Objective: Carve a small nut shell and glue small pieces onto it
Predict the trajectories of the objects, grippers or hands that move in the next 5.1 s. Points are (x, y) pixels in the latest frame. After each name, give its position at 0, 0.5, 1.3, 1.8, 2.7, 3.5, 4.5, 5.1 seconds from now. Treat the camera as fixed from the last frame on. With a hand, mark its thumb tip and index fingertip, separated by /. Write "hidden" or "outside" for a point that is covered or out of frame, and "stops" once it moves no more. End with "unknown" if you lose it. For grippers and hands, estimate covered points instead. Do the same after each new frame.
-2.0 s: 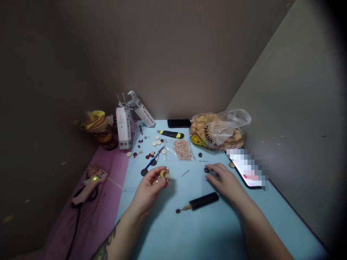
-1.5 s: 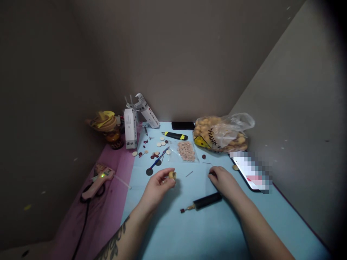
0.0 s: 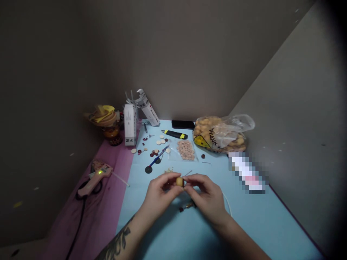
small yellow hollow nut shell: (179, 181) (177, 181) (165, 175) (168, 175) (169, 172) (143, 166) (138, 177) (138, 177)
small dark brown ring piece: (184, 183) (181, 184) hidden hidden (174, 173) (180, 166) (173, 172) hidden
pink hot glue gun: (98, 176) (98, 176) (98, 176) (98, 176) (98, 176) (98, 176) (98, 176) (167, 166)
left hand: (183, 186)/(182, 174) (183, 185)/(183, 175) (165, 178)/(167, 169) (168, 175)/(171, 165) (172, 175)/(172, 170) (144, 168)/(144, 163) (95, 184)/(89, 186) (163, 175)/(171, 173)
right hand: (187, 184)/(186, 179) (185, 187)/(181, 183) (199, 191)/(196, 185) (174, 180)/(167, 168) (175, 172)/(170, 169) (182, 164)/(184, 168) (174, 174)/(173, 169) (166, 184)/(165, 180)

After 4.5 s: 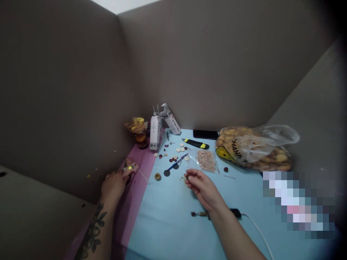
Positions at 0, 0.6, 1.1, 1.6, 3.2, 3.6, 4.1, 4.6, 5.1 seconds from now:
small dark brown ring piece: (187, 176) hidden hidden hidden (171, 166) stops
pink hot glue gun: (129, 169) (183, 169) (195, 168) (201, 170) (199, 181) (194, 183) (195, 185) (195, 185) (194, 179)
left hand: (127, 174)/(123, 175) (176, 174)/(184, 175) (187, 176)/(188, 177) (179, 170)/(178, 178) (172, 169)/(172, 164) (171, 170)/(171, 164) stops
right hand: (187, 177)/(187, 173) (179, 185)/(179, 180) (190, 174)/(185, 170) (187, 174)/(189, 182) (185, 185)/(186, 171) (183, 186)/(178, 176) (183, 186)/(179, 175) (183, 187)/(179, 174) (182, 185)/(182, 185)

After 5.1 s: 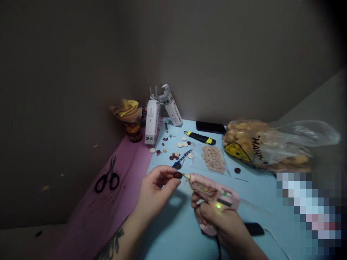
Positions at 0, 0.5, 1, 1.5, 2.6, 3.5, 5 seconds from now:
small dark brown ring piece: (178, 176) (176, 173) (174, 172) (166, 166) (22, 188) (171, 175) (179, 214)
pink hot glue gun: (216, 195) (218, 192) (213, 192) (210, 182) (124, 173) (128, 165) (128, 165)
left hand: (178, 179)/(177, 173) (177, 177)/(174, 171) (175, 176)/(173, 170) (167, 169)/(163, 163) (16, 194)/(52, 193) (172, 177)/(170, 178) (157, 171)/(151, 153)
right hand: (198, 203)/(194, 199) (219, 204)/(211, 215) (196, 196)/(198, 207) (211, 192)/(200, 184) (111, 169)/(110, 169) (208, 197)/(219, 213) (181, 219)/(176, 214)

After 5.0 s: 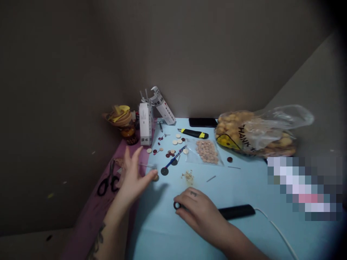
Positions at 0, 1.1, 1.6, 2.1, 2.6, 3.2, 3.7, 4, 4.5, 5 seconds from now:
small yellow hollow nut shell: (156, 177) (156, 177) (164, 190) hidden hidden (177, 167) (178, 181) (180, 183) (182, 181) (182, 178)
small dark brown ring piece: (177, 205) (173, 215) (185, 191) (194, 182) (193, 183) (195, 181) (193, 194) (193, 198) (191, 201) (179, 207)
left hand: (153, 169)/(146, 153) (153, 167)/(151, 167) (164, 177)/(168, 173) outside (163, 202)/(173, 213) (178, 164)/(179, 160) (180, 185)/(179, 175) (178, 183)/(183, 179) (176, 174)/(190, 180) (175, 170)/(184, 175)
right hand: (179, 209)/(174, 206) (173, 220)/(170, 216) (185, 195)/(180, 190) (193, 183)/(189, 177) (194, 186)/(190, 180) (196, 185)/(192, 179) (192, 195)/(191, 193) (191, 198)/(191, 197) (192, 202)/(189, 197) (189, 209)/(183, 203)

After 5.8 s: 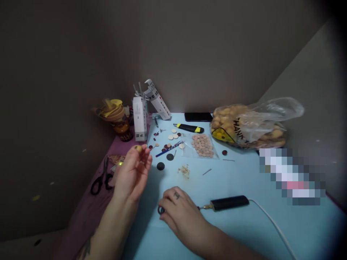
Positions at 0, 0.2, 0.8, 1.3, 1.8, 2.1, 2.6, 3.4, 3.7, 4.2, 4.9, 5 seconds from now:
small yellow hollow nut shell: (138, 149) (156, 156) (189, 189) (191, 189) (193, 192) (193, 193) (191, 194) (132, 150) (136, 149) (140, 148) (135, 151) (133, 151)
small dark brown ring piece: (161, 209) (163, 201) stops
left hand: (134, 146)/(137, 147) (159, 156)/(157, 153) (187, 185)/(194, 181) (191, 194)/(189, 183) (193, 193)/(195, 184) (192, 191)/(197, 184) (192, 198)/(198, 186) (135, 147)/(132, 142) (139, 148)/(136, 141) (144, 149)/(140, 144) (131, 148)/(136, 149) (128, 148)/(133, 149)
right hand: (163, 214)/(159, 210) (167, 204)/(161, 199) (196, 190)/(190, 182) (197, 191)/(193, 184) (199, 194)/(195, 187) (198, 194)/(196, 188) (197, 196)/(196, 194) (253, 144)/(256, 148) (207, 140)/(205, 141) (200, 159)/(197, 161) (184, 154)/(180, 155) (178, 153)/(174, 154)

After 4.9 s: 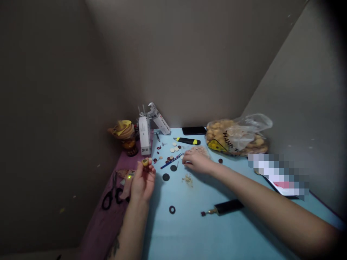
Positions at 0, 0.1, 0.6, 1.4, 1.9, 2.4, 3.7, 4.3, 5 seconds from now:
small yellow hollow nut shell: (145, 162) (144, 163) (136, 164) (166, 169) (178, 178) (187, 184) (190, 188) stops
short thin metal bit: (208, 179) (208, 179) (208, 179) (202, 178) (198, 176) (197, 183) (192, 186) stops
left hand: (142, 160)/(147, 160) (139, 160)/(144, 161) (131, 162)/(136, 161) (164, 167)/(166, 165) (180, 177)/(179, 173) (187, 182)/(187, 182) (191, 186)/(189, 186) stops
right hand: (187, 163)/(184, 165) (181, 163)/(178, 164) (180, 157)/(179, 159) (208, 176)/(208, 179) (202, 173)/(201, 175) (203, 186)/(204, 188) (197, 187)/(199, 194) stops

